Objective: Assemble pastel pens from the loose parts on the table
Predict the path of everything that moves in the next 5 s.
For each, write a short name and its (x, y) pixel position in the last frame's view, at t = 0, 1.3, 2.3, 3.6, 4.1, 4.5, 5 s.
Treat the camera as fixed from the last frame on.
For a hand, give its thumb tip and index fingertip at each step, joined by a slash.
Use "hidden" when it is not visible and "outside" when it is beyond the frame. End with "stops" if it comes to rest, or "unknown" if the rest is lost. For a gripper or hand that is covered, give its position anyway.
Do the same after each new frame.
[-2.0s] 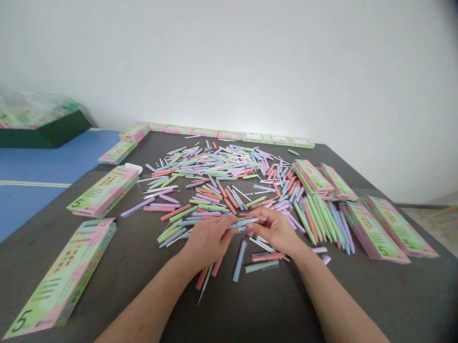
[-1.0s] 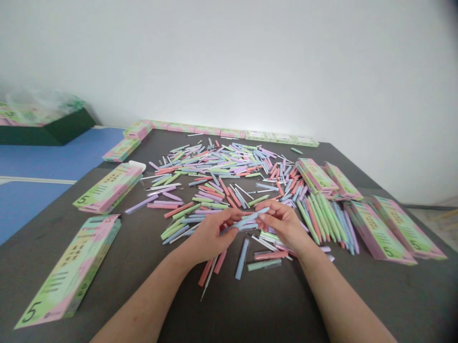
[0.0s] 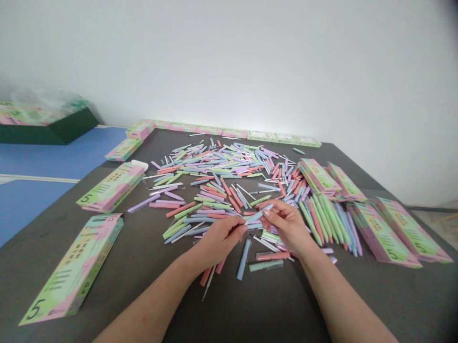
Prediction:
blue pen grip section with white refill: (242, 224) (244, 225) (237, 215) (236, 237) (248, 219) (242, 211) (233, 200)
blue pen barrel: (260, 212) (263, 229) (256, 220) (255, 226) (272, 213) (282, 205) (266, 207)
left hand: (245, 227)/(242, 240) (246, 228)/(244, 238) (241, 217)/(241, 224) (238, 214)/(248, 219) (246, 219)/(248, 222) (240, 217)/(244, 217) (233, 210)/(235, 210)
right hand: (263, 214)/(259, 208) (254, 218)/(256, 219) (255, 217)/(256, 214) (238, 235)/(236, 233) (256, 214)/(255, 213) (277, 210)/(272, 198) (268, 204)/(262, 195)

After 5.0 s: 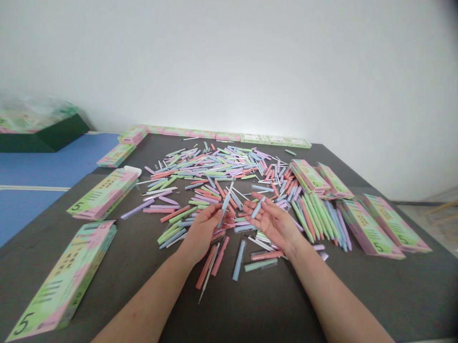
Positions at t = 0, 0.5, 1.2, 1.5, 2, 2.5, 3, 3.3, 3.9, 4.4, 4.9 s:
blue pen grip section with white refill: (226, 202) (230, 207) (230, 210) (231, 210) (229, 210) (215, 199) (212, 197) (215, 198) (225, 206) (229, 212) (231, 214)
blue pen barrel: (258, 208) (241, 213) (237, 216) (256, 204) (241, 207) (236, 219) stops
blue pen barrel: hidden hidden hidden hidden hidden hidden hidden (230, 187) (259, 198) (272, 190) (255, 202)
left hand: (227, 212)/(229, 212) (235, 216)/(235, 214) (235, 218)/(236, 216) (233, 219)/(235, 217) (234, 219)/(235, 218) (218, 208)/(220, 208) (214, 207)/(217, 206) (215, 208)/(217, 210) (218, 212)/(223, 212) (221, 217)/(226, 215) (226, 218)/(231, 215)
right hand: (260, 204)/(255, 196) (240, 218)/(238, 221) (236, 225)/(235, 223) (252, 211)/(259, 220) (250, 218)/(255, 224) (220, 185)/(218, 189) (211, 184)/(214, 184) (225, 181)/(227, 190) (262, 198)/(263, 190) (274, 192)/(281, 184) (257, 205)/(260, 198)

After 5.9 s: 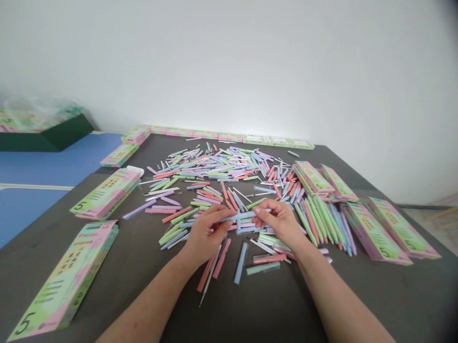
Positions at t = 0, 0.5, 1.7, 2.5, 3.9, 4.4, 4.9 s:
blue pen barrel: (252, 214) (250, 216) (251, 221) (247, 219) (249, 220) (248, 220) (245, 222)
left hand: (231, 222)/(239, 216) (231, 222)/(238, 216) (235, 230)/(238, 224) stops
right hand: (254, 210)/(256, 218) (255, 203)/(260, 226) (239, 223)/(243, 223) (246, 222)/(246, 219) (245, 222)/(248, 225) (245, 226)/(244, 219) (244, 215)/(250, 231)

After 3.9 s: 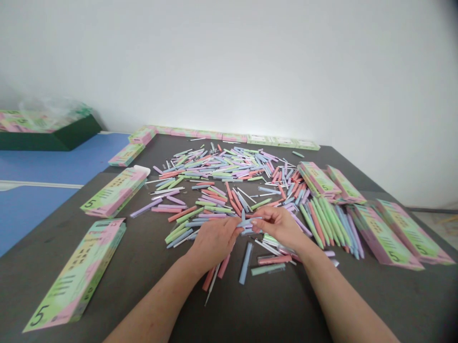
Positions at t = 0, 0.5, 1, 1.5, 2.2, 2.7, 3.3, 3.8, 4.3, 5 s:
blue pen grip section with white refill: (238, 225) (238, 225) (239, 225) (239, 223) (239, 222) (238, 219) (237, 220) (239, 221) (238, 221) (232, 217)
blue pen barrel: (254, 220) (253, 220) (250, 222) (255, 218) (254, 215) (265, 205) (317, 198) hidden hidden hidden
blue pen barrel: hidden hidden hidden hidden hidden hidden hidden hidden (288, 201) (260, 203)
left hand: (240, 229)/(240, 224) (240, 228)/(240, 225) (240, 229)/(240, 225) (239, 226)/(239, 224) (239, 225)/(238, 226) (236, 222)/(236, 225) (237, 223)/(235, 228) (237, 224)/(236, 225) (237, 225)/(236, 226) (235, 219)/(234, 220)
right hand: (251, 222)/(253, 226) (251, 226)/(249, 219) (250, 215)/(255, 231) (248, 221)/(248, 218) (251, 219)/(251, 215) (268, 205)/(265, 202) (314, 188)/(312, 192) (298, 206)/(289, 198) (286, 203)/(283, 199) (266, 207)/(260, 204)

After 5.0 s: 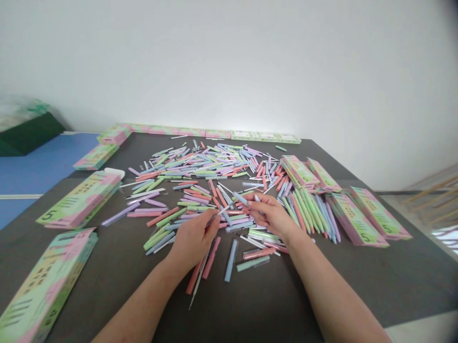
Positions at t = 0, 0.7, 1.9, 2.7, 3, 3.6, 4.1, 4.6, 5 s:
blue pen barrel: (242, 200) (259, 202) (257, 213) (249, 206) (249, 207) hidden hidden hidden hidden
blue pen barrel: hidden hidden hidden hidden hidden hidden hidden (262, 181) (247, 203)
right hand: (248, 203)/(242, 201) (242, 208)/(241, 202) (245, 198)/(245, 205) (244, 209)/(241, 201) (244, 209)/(241, 201) (254, 199)/(247, 194) (269, 183)/(268, 182) (262, 186)/(260, 176) (249, 201)/(248, 190)

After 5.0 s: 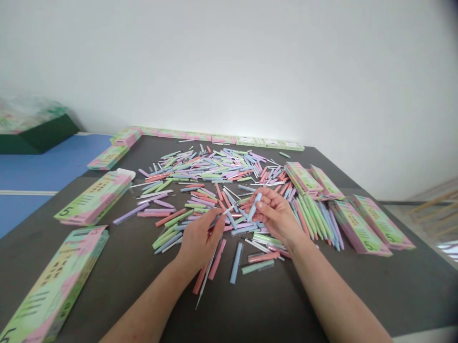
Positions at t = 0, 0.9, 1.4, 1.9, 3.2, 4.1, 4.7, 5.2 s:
blue pen grip section with white refill: (218, 218) (228, 225) (231, 228) stops
blue pen barrel: (254, 207) (270, 213) (263, 216) (251, 222) (247, 225) (243, 225) stops
left hand: (222, 218)/(224, 216) (229, 228)/(231, 225) (232, 231)/(234, 228) (236, 234)/(238, 227) (234, 234)/(235, 231) (233, 234)/(234, 227) stops
right hand: (257, 205)/(255, 195) (258, 217)/(260, 210) (253, 223)/(254, 217) (244, 229)/(246, 224) (245, 226)/(243, 226) (247, 222)/(249, 231) (247, 221)/(251, 233) (246, 221)/(253, 237)

